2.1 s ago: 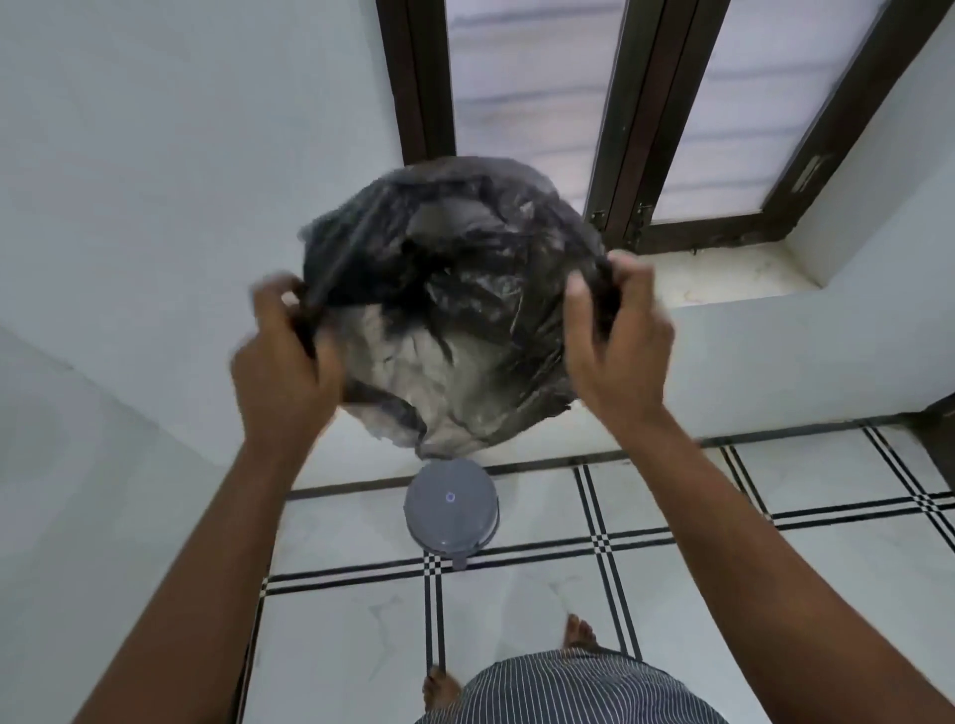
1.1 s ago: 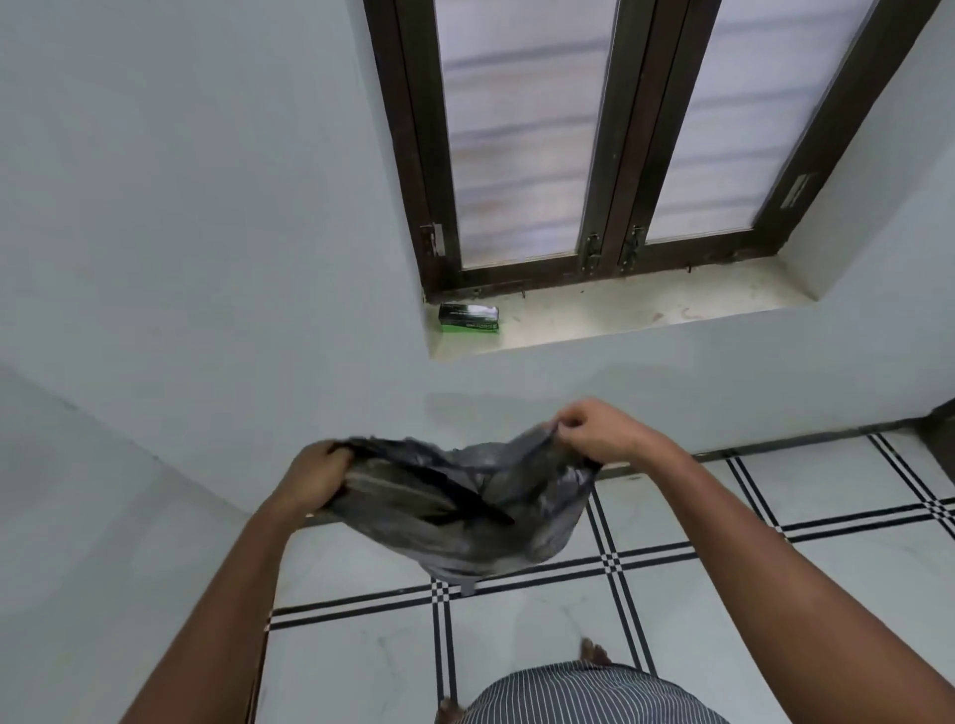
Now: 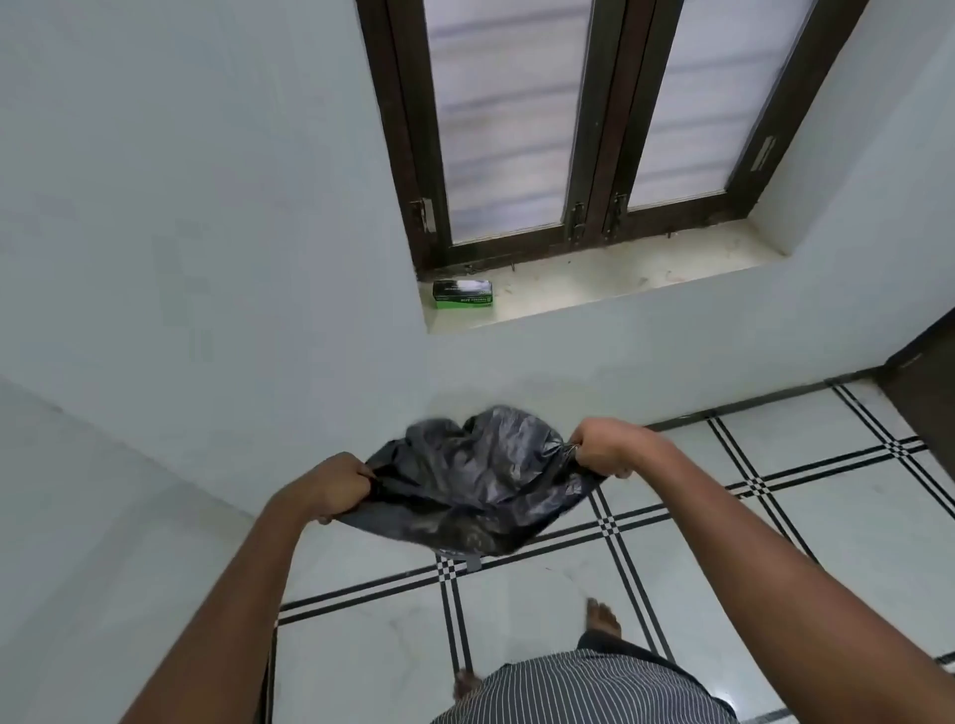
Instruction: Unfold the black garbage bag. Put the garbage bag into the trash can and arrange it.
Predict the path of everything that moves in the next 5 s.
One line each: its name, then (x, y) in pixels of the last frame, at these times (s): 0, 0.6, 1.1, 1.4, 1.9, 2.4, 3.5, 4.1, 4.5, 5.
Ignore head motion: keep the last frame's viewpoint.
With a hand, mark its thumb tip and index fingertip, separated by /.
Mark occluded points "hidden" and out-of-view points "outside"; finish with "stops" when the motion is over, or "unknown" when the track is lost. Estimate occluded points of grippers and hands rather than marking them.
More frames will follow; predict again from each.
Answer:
black garbage bag: (472, 482) (483, 495) (520, 452) (533, 409) (534, 442) (503, 514) (450, 499) (441, 499) (446, 495) (447, 481)
left hand: (371, 503)/(357, 511) (384, 435)/(397, 457) (427, 422)/(435, 414) (448, 402)/(452, 413) (468, 430)/(469, 445) (456, 517)/(461, 535) (414, 511)/(420, 516) (399, 498)/(403, 499) (418, 495)/(415, 504) (406, 469)/(412, 471)
right hand: (591, 454)/(589, 470) (558, 438)/(574, 468) (582, 388)/(590, 405) (593, 372)/(602, 393) (571, 391)/(566, 404) (522, 464)/(522, 473) (482, 474)/(477, 481) (477, 483)/(473, 486) (476, 482)/(483, 485) (486, 460)/(488, 462)

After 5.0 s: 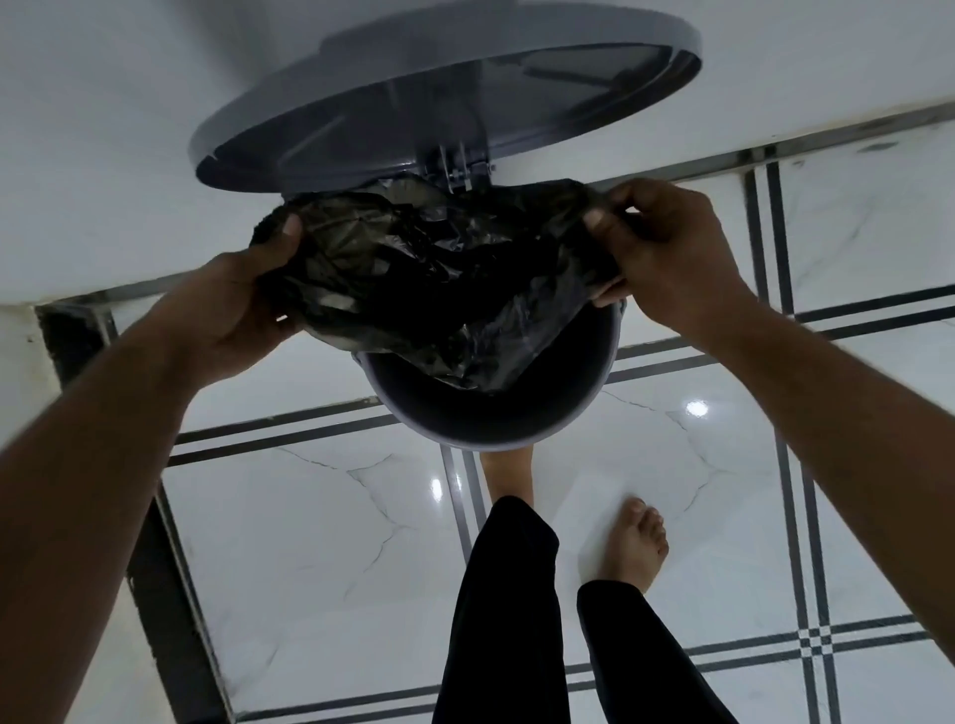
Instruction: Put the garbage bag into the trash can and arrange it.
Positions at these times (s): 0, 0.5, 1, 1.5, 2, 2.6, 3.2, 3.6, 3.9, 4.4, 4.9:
black garbage bag: (445, 276) (461, 256) (469, 293) (481, 301) (484, 315) (483, 313) (485, 310) (479, 311) (481, 324) (479, 316) (487, 325)
left hand: (299, 229)/(330, 229) (310, 262)/(304, 244) (352, 350)/(373, 368) (351, 369)/(362, 382) (400, 439)/(400, 440) (404, 413)/(392, 436) (489, 398)/(465, 391) (507, 334)/(458, 320) unknown
right hand: (592, 209)/(594, 216) (639, 203)/(630, 194) (607, 280)/(620, 300) (626, 324)/(624, 334) (617, 396)/(617, 397) (613, 382)/(602, 374) (611, 308)/(635, 296) (609, 316)/(625, 302) (614, 317)/(632, 305) (569, 298)/(627, 251) (553, 271)/(565, 245)

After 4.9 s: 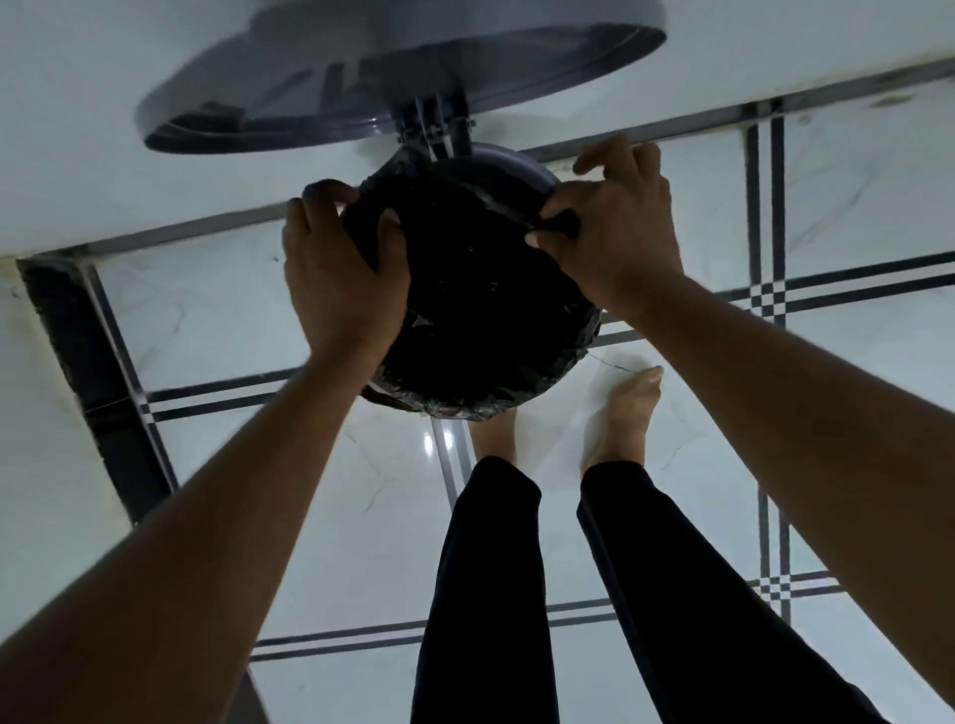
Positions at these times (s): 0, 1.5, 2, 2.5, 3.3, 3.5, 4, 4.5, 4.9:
black garbage bag: (466, 291) (464, 276) (458, 262) (443, 259) (464, 278) (464, 280) (459, 284) (465, 274) (463, 272)
left hand: (387, 218)/(353, 205) (458, 381)/(435, 378) (501, 296)/(459, 269) (496, 306)/(464, 269) (339, 363)/(397, 362) (343, 309)/(328, 329) (385, 200)/(382, 191) (336, 159)/(363, 198) (335, 164)/(374, 211)
right hand: (533, 237)/(547, 209) (591, 270)/(596, 266) (604, 258)/(579, 257) (602, 256)/(575, 271) (605, 272)/(572, 284) (620, 240)/(630, 265) (494, 205)/(525, 155) (520, 146)/(528, 138) (518, 131)/(526, 152)

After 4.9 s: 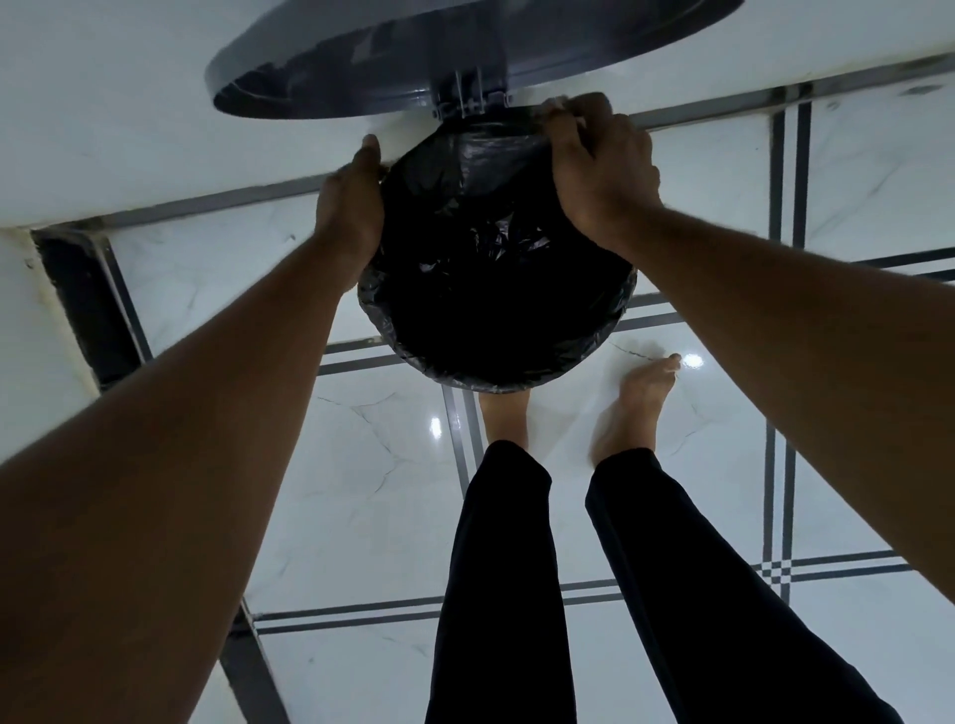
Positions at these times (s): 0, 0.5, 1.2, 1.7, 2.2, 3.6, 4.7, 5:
black garbage bag: (492, 251) (488, 243) (502, 245) (502, 255) (516, 254) (524, 230) (493, 252) (487, 251)
left hand: (369, 137)/(404, 186) (334, 242)/(395, 264) (531, 339)/(500, 364) (510, 287)/(481, 250) (520, 287)/(487, 246) (352, 338)/(379, 355) (397, 121)/(405, 165) (401, 121)/(409, 161)
right hand: (557, 107)/(560, 130) (633, 180)/(605, 202) (643, 190)/(618, 223) (628, 208)/(596, 247) (634, 204)/(597, 242) (660, 222)/(647, 248) (565, 110)/(567, 148) (551, 110)/(551, 144)

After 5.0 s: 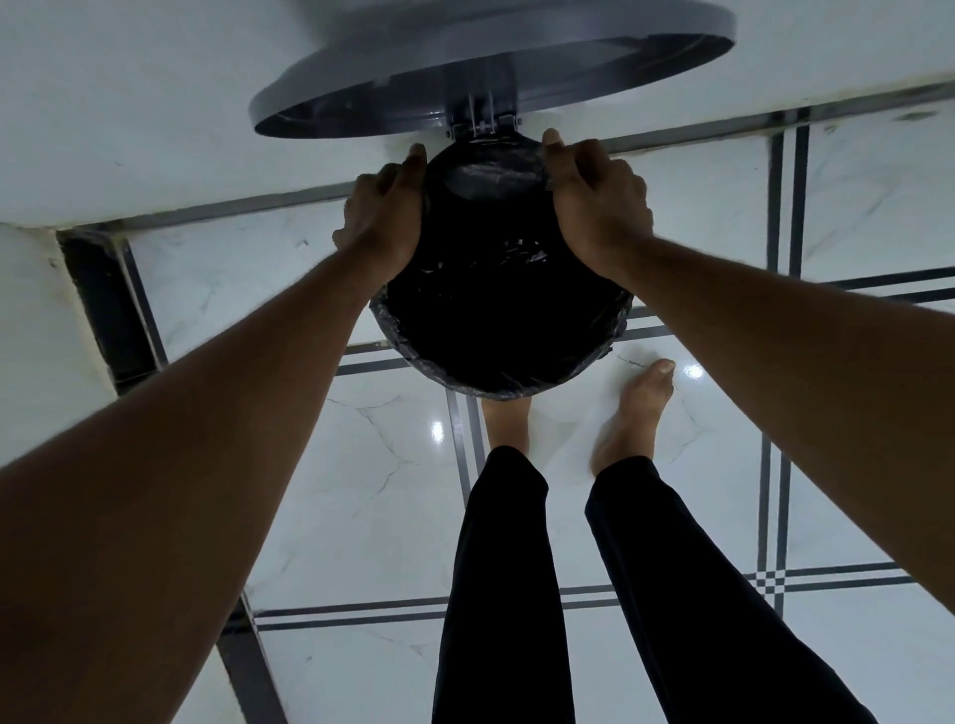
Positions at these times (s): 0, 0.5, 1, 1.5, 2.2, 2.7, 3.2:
black garbage bag: (495, 267) (491, 268) (528, 269) (528, 269) (528, 269) hidden hidden
gray round trash can lid: (492, 64) (492, 64) (492, 64) (492, 64) (513, 134) (500, 269) (498, 267)
left hand: (416, 140)/(421, 175) (420, 150)/(419, 179) (433, 282)/(440, 276) outside (395, 31)/(403, 120) (488, 263)/(447, 219) (491, 268)/(433, 206)
right hand: (557, 133)/(556, 163) (569, 149)/(576, 171) (590, 237)/(590, 243) outside (626, 68)/(614, 97) (550, 268)/(568, 212) (520, 264)/(572, 203)

